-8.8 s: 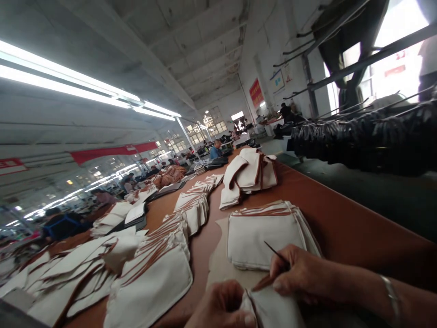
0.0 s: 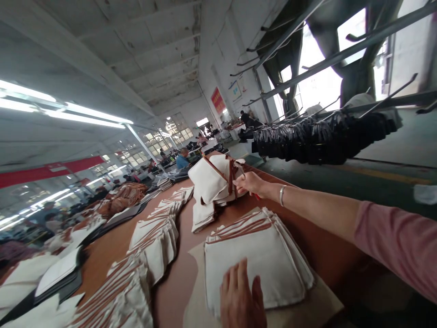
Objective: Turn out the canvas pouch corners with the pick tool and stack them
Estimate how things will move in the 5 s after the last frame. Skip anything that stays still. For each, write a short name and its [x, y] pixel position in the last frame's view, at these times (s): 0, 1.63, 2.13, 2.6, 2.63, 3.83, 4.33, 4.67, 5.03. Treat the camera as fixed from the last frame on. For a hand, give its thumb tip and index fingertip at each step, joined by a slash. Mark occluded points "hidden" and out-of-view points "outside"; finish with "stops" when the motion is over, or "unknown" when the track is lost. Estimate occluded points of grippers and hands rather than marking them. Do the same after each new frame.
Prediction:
thin metal pick tool: [253, 193] outside outside outside outside hidden outside outside outside
white canvas pouch with brown trim: [249, 264] outside outside outside outside outside outside outside outside
right hand: [232, 183]/[234, 186] outside outside outside outside outside outside outside outside

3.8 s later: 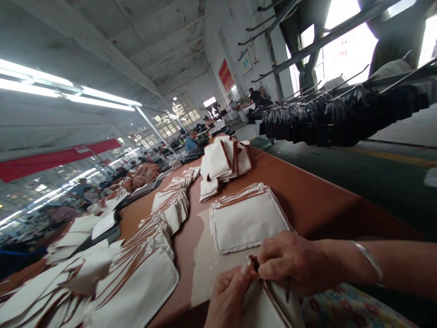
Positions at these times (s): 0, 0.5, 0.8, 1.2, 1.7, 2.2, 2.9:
thin metal pick tool: hidden [280, 244] [260, 257] [270, 240] [271, 242] [272, 244] [275, 226]
white canvas pouch with brown trim: [268, 303] [276, 302] [280, 305] [272, 305] [276, 307] [278, 309] [275, 299]
left hand: [250, 264]/[259, 287] [262, 278]/[260, 300] [260, 282]/[259, 298] [242, 273]/[250, 294] [253, 298]/[255, 295] [256, 302]/[257, 299] [243, 307]/outside
right hand: [274, 281]/[271, 289] [268, 263]/[273, 272] [268, 287]/[281, 285] [269, 279]/[275, 281] [270, 285]/[276, 283] [271, 286]/[277, 285] [278, 257]/[280, 254]

